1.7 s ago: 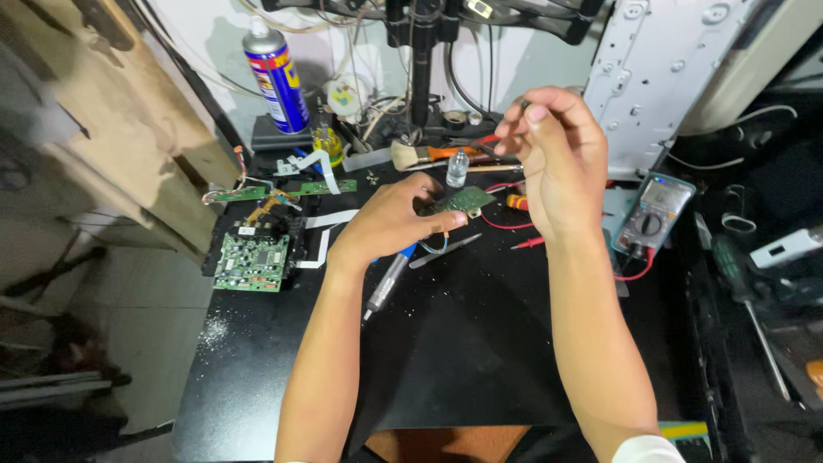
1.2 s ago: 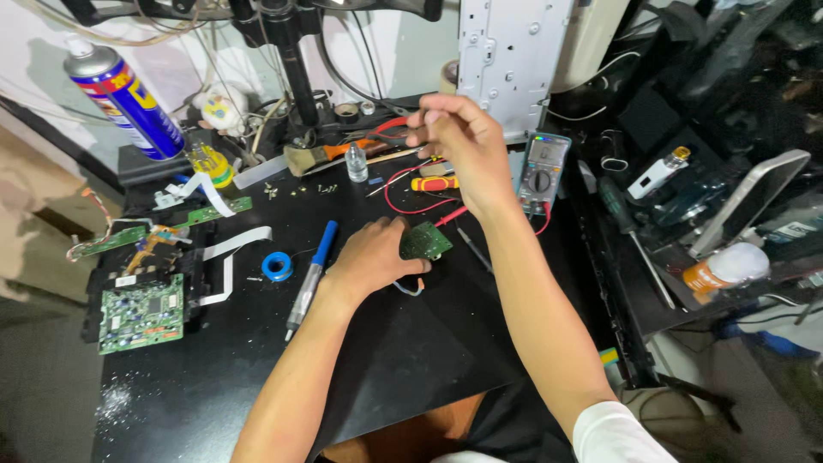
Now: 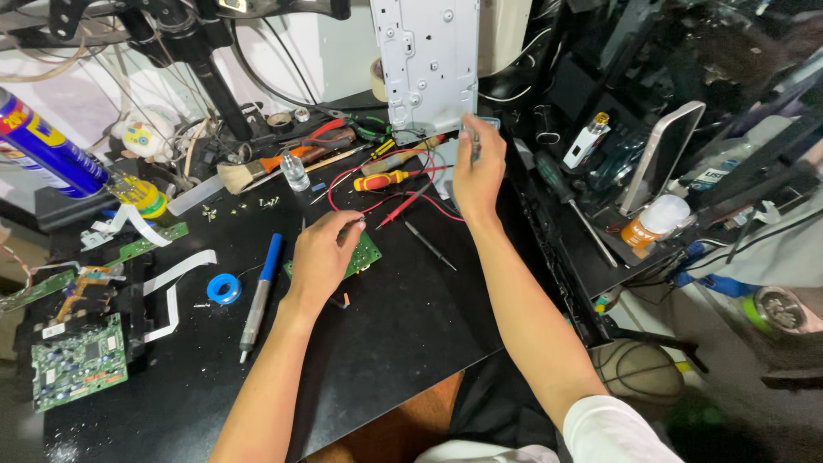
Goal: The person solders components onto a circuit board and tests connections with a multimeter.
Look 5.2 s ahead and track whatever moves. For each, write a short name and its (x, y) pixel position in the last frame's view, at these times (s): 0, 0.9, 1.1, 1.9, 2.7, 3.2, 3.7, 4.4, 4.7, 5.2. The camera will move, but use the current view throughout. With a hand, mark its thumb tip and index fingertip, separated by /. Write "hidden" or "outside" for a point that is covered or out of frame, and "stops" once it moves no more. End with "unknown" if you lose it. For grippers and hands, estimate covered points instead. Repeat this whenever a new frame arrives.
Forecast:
tiny black electronic component: (361, 220) (355, 219) (352, 219) (344, 214) (341, 218) (337, 218) (343, 201) (248, 137) (264, 141) (245, 147)
red multimeter probe: (400, 210) (400, 210) (400, 210) (400, 210) (392, 226) (377, 204) (358, 177) (288, 85) (293, 98) (318, 120)
black multimeter probe: (426, 242) (426, 242) (426, 242) (426, 242) (426, 242) (425, 258) (334, 174) (167, 79) (212, 86) (228, 109)
teal digital multimeter: (485, 139) (482, 157) (479, 158) (477, 158) (471, 164) stops
left hand: (363, 225)/(358, 214) (357, 223)/(350, 215) (353, 223)/(346, 217) (344, 218)/(337, 215) (342, 222)/(335, 218) (338, 224)/(332, 220) (344, 210)/(349, 203) (247, 148)/(256, 130) (269, 150)/(277, 133) (248, 160)/(242, 137)
right hand: (460, 136)/(462, 122) (498, 150)/(502, 139) (499, 151)/(499, 141) (489, 149)/(502, 137) (384, 227)/(396, 221) (415, 251)/(436, 240) (358, 161)/(357, 169) (294, 77)/(307, 37) (296, 110)/(292, 94) (288, 135)/(282, 117)

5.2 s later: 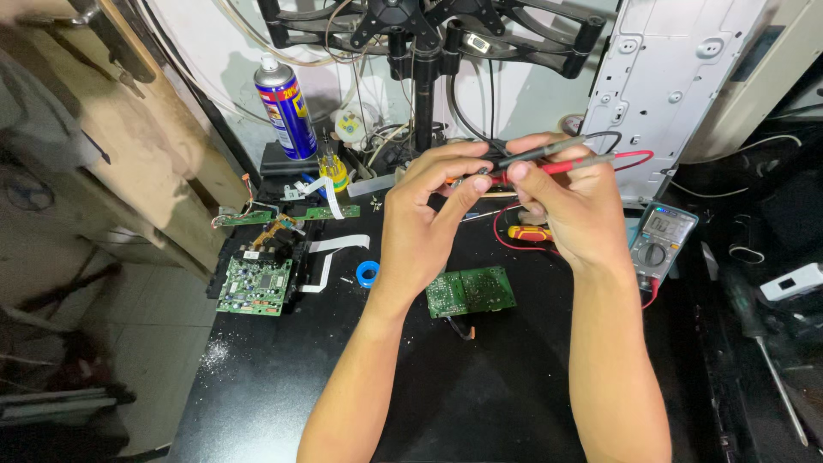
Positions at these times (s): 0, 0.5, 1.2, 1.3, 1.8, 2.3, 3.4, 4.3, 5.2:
tiny black electronic component: (485, 171) (452, 161) (452, 157) (457, 160) (473, 171) (464, 168) (466, 175) stops
red multimeter probe: (556, 167) (548, 166) (534, 172) (534, 169) (537, 171) (535, 168) (540, 173) (536, 181) (536, 183)
black multimeter probe: (540, 152) (528, 153) (531, 156) (541, 153) (547, 154) (565, 152) (586, 157) stops
left hand: (483, 183)/(485, 162) (453, 169)/(458, 156) (454, 167)/(461, 150) (457, 168)/(464, 154) (471, 183)/(478, 164) (465, 177)/(468, 164) (468, 183)/(469, 177) (465, 185)/(462, 178) (464, 188)/(461, 179)
right hand: (513, 170)/(511, 152) (524, 159)/(525, 143) (527, 161)/(521, 144) (540, 155)/(533, 140) (542, 157)/(535, 139) (530, 156)/(524, 138) (530, 159)/(519, 141) (543, 160)/(522, 138) (542, 158)/(527, 144)

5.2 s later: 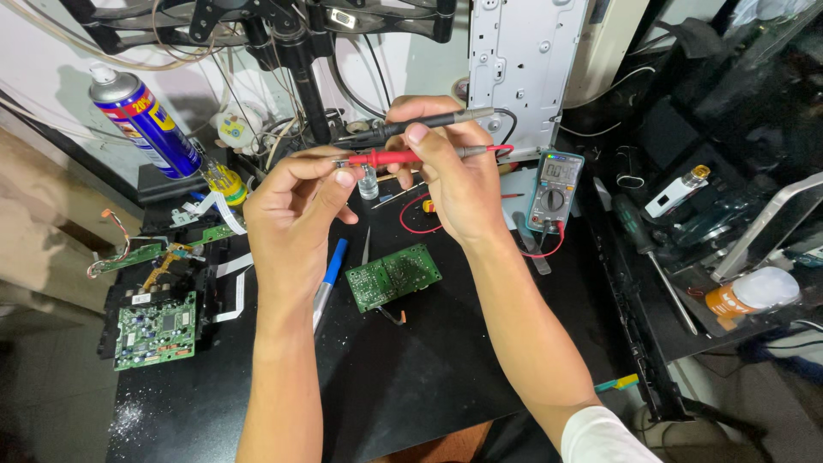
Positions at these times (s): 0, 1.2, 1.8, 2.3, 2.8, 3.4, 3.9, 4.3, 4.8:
tiny black electronic component: (342, 163) (343, 163) (340, 163) (336, 161) (333, 162) (332, 164) (335, 168) (320, 163) (345, 166)
red multimeter probe: (406, 157) (405, 155) (403, 155) (408, 151) (399, 157) (400, 159) (403, 162) (407, 160) (441, 169)
left hand: (344, 175)/(338, 166) (345, 175)/(340, 166) (343, 172)/(337, 161) (340, 171)/(324, 169) (340, 173)/(322, 171) (337, 175)/(320, 175) (342, 177)/(324, 180) (328, 173)/(308, 174) (352, 176)/(336, 176)
right hand: (415, 128)/(399, 116) (416, 131)/(416, 112) (413, 129)/(412, 111) (419, 131)/(419, 113) (410, 134)/(406, 119) (407, 141)/(400, 126) (408, 141)/(399, 129) (415, 135)/(405, 123) (424, 126)/(413, 116)

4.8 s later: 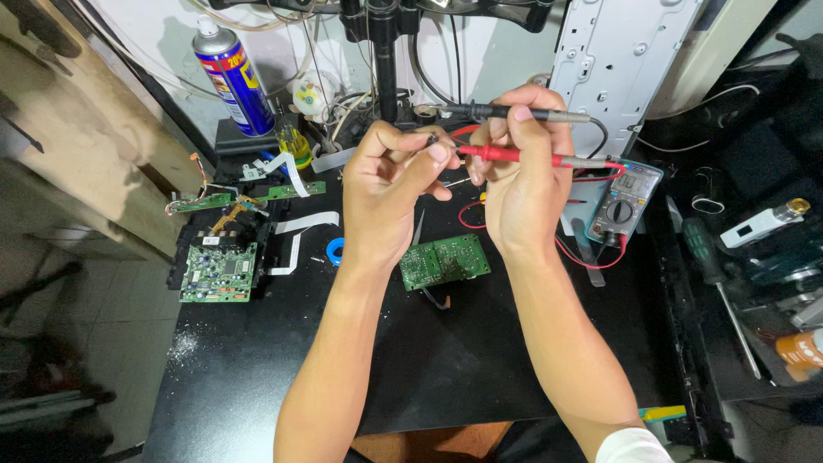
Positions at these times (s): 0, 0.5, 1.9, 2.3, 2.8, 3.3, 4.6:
red multimeter probe: (527, 157) (532, 151) (514, 156) (513, 157) (509, 155) (506, 152) (503, 151)
black multimeter probe: (512, 112) (540, 108) (516, 121) (514, 125) (516, 124) (506, 124) (503, 124)
left hand: (437, 150)/(421, 149) (450, 156)/(438, 152) (444, 151)/(429, 148) stops
right hand: (519, 109)/(509, 99) (550, 96)/(545, 109) (524, 111)/(522, 101) (522, 114)/(522, 103) (521, 114)/(521, 107) (511, 113)/(511, 105) (509, 111)/(511, 105)

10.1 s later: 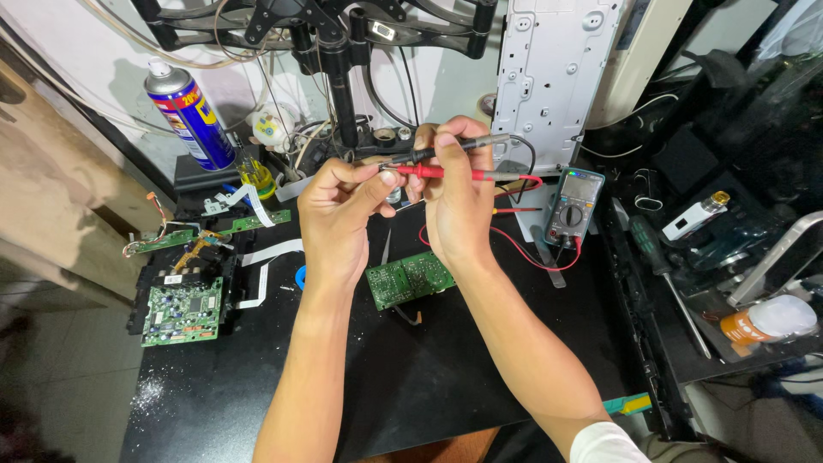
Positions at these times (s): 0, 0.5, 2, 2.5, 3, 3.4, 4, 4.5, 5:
tiny black electronic component: (383, 167) (382, 166) (383, 166) (383, 165) (384, 167) (384, 166) (355, 149) (354, 154) (373, 160)
red multimeter probe: (446, 172) (445, 171) (446, 170) (447, 171) (447, 171) (447, 172) (509, 153) (489, 230) (488, 260)
black multimeter probe: (445, 149) (444, 148) (445, 147) (446, 148) (447, 148) (446, 149) (505, 131) (482, 218) (481, 232)
left hand: (385, 175)/(374, 176) (385, 174)/(374, 176) (385, 174)/(374, 175) (386, 176)/(375, 175) (386, 176)/(375, 175) (388, 176)/(376, 175) (353, 158)/(358, 150) (358, 165)/(353, 152) (371, 170)/(380, 159)
right hand: (446, 135)/(446, 130) (445, 135)/(446, 131) (447, 134)/(448, 129) (447, 136)/(447, 130) (447, 135)/(447, 130) (448, 136)/(448, 130) (515, 117)/(502, 111) (458, 207)/(455, 204) (461, 243)/(481, 239)

